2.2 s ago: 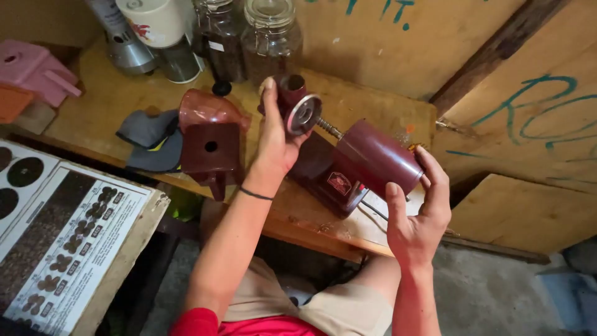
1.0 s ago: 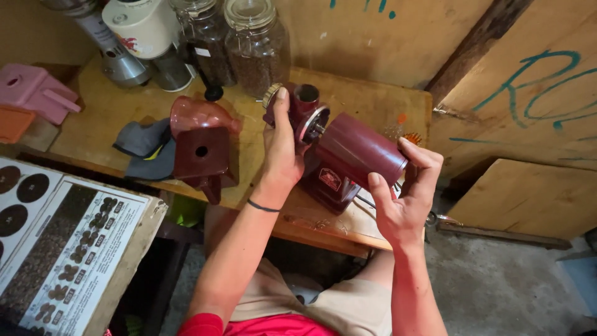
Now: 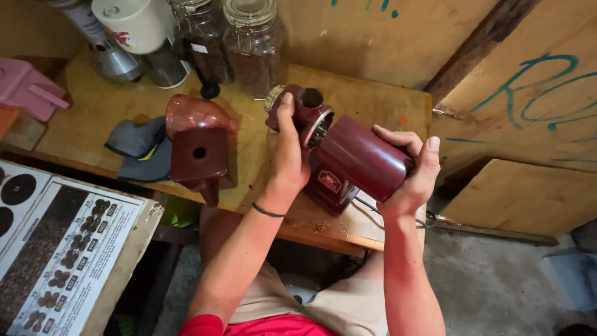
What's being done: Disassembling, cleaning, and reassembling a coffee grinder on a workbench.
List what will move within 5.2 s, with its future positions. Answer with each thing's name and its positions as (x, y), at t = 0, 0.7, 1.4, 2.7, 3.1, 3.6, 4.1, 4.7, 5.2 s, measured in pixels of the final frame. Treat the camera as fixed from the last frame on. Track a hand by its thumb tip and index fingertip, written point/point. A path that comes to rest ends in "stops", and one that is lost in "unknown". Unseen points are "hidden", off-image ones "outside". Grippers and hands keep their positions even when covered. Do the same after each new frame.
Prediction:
maroon grinder head with dial: (302, 112) (305, 111) (308, 108) (311, 111) (314, 110) (317, 111) stops
long metal bolt: hidden hidden hidden hidden hidden (406, 182) (407, 181) (437, 212) (432, 205)
left hand: (294, 87)/(299, 100) (311, 92)/(313, 101) (318, 89)/(314, 101) (392, 195)/(320, 133) (390, 193)/(316, 134) (390, 195)/(323, 134) stops
right hand: (434, 143)/(378, 134) (422, 141)/(377, 132) (407, 143)/(370, 132) (443, 137)/(379, 133) (437, 130)/(383, 134) (438, 159)/(433, 166) (419, 193)/(415, 192) (456, 251)/(466, 250) (455, 243)/(464, 238)

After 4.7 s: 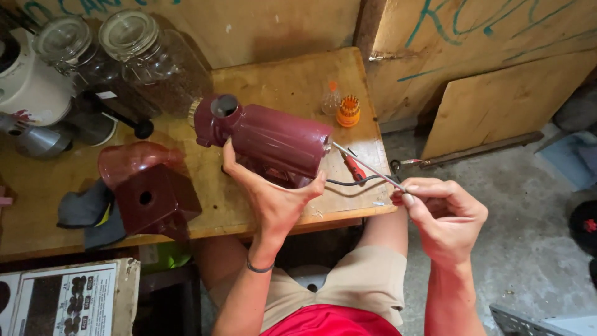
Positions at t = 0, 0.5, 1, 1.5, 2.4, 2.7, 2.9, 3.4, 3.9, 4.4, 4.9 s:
long metal bolt: (371, 170) (365, 165) (358, 159) (329, 149) (331, 150) (327, 147) hidden hidden hidden hidden (323, 148)
right hand: (404, 198)/(412, 195) (401, 192)/(406, 184) (365, 170)/(367, 162) (330, 153)/(330, 145) (341, 148)/(340, 139) (326, 152)/(328, 144) (326, 145)/(330, 154) (327, 147)/(326, 144) (326, 141)/(327, 153) (329, 141)/(331, 163) (344, 133)/(333, 166)

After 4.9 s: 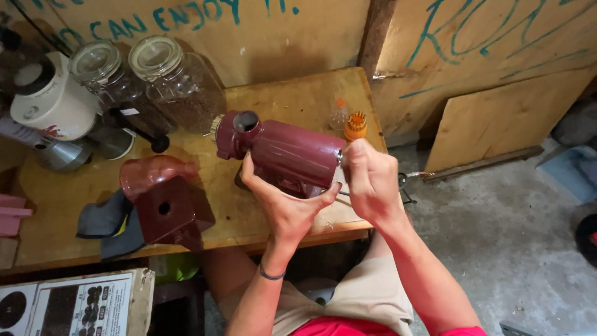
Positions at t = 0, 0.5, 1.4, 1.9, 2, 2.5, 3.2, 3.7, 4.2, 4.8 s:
maroon coffee grinder body: (294, 156) (296, 157) (298, 155) (296, 137) (296, 136) (294, 133) (294, 138) (299, 141) (297, 141) (300, 136)
maroon grinder head with dial: (237, 133) (238, 134) (242, 132) (259, 98) (262, 93) (267, 88) (265, 92) (268, 92) (268, 91) (269, 87)
long metal bolt: (340, 157) (342, 157) (346, 158) (335, 164) (329, 163) (324, 165) hidden hidden hidden hidden
long metal bolt: hidden hidden (211, 135) (211, 135) (211, 135) (211, 135) (211, 135) (211, 135) (231, 153) (244, 191)
left hand: (340, 186)/(251, 150) (341, 189)/(250, 151) (325, 189)/(245, 157) (306, 191)/(248, 120) (295, 187)/(247, 113) (292, 190)/(251, 116) (249, 151)/(242, 134) (237, 149)/(242, 141) (233, 159)/(238, 155) (259, 189)/(263, 193)
right hand: (358, 143)/(347, 174) (345, 156)/(343, 159) (313, 188)/(316, 132) (289, 177)/(317, 129) (285, 175)/(315, 130) (275, 177)/(312, 130) (279, 182)/(330, 139) (284, 196)/(338, 154) (284, 208)/(324, 167) (283, 225)/(283, 214)

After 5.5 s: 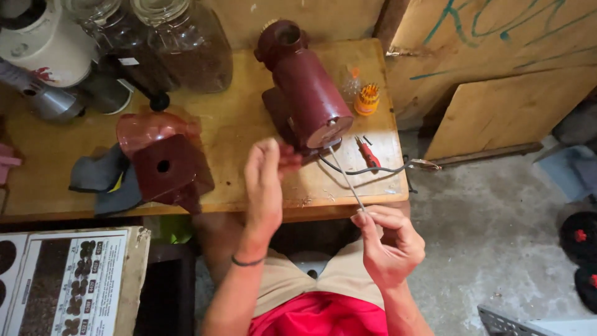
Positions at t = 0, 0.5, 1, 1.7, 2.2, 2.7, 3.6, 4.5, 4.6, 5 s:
long metal bolt: (347, 180) (346, 173) (347, 161) (348, 161) (350, 155) (339, 149) (335, 140) (334, 144) stops
left hand: (272, 144)/(282, 147) (291, 100)/(285, 94) (335, 79)/(302, 73) (339, 149)/(284, 69) (329, 148)/(284, 74) (329, 147)/(283, 74) (324, 154)/(278, 76) stops
right hand: (362, 214)/(369, 219) (355, 207)/(362, 209) (345, 176)/(350, 180) (348, 172)/(351, 177) (348, 172)/(351, 174) (334, 153)/(338, 154) (334, 144)/(329, 158) (335, 147)/(327, 158) (338, 149)/(336, 150) (330, 148)/(330, 153)

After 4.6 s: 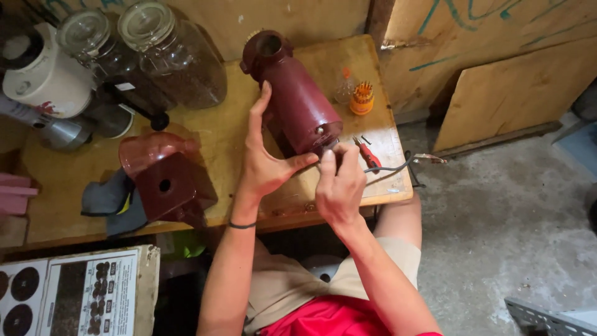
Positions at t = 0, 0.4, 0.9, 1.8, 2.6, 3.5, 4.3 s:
red-handled screwdriver: (368, 156) (368, 156) (368, 156) (368, 156) (367, 145) (341, 172) (337, 169)
right hand: (334, 152)/(332, 153) (326, 152)/(327, 156) (329, 151)/(322, 157) (327, 152)/(322, 157) (364, 149)/(371, 149) (337, 172)/(341, 164) (331, 168)/(338, 164)

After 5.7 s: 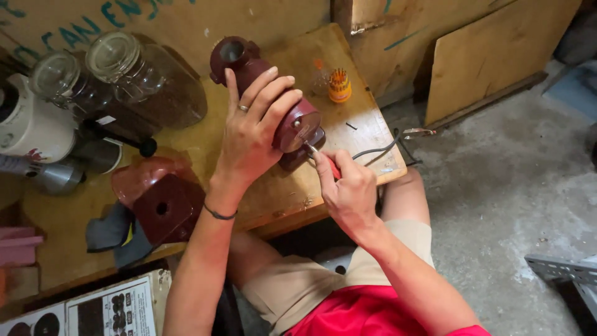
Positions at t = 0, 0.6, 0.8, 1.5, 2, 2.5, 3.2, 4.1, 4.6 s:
left hand: (298, 116)/(298, 94) (306, 140)/(301, 95) (296, 147)/(302, 94) (296, 144)/(301, 97) (297, 143)/(301, 98) (297, 143)/(304, 98) (297, 143)/(304, 98) (299, 146)/(302, 95) (298, 136)/(303, 97)
right hand: (319, 157)/(321, 158) (313, 155)/(326, 146) (316, 163)/(328, 154) (317, 157)/(316, 161) (306, 159)/(326, 156) (303, 160)/(324, 143) (313, 161)/(321, 160) (314, 163)/(330, 160) (320, 153)/(323, 165)

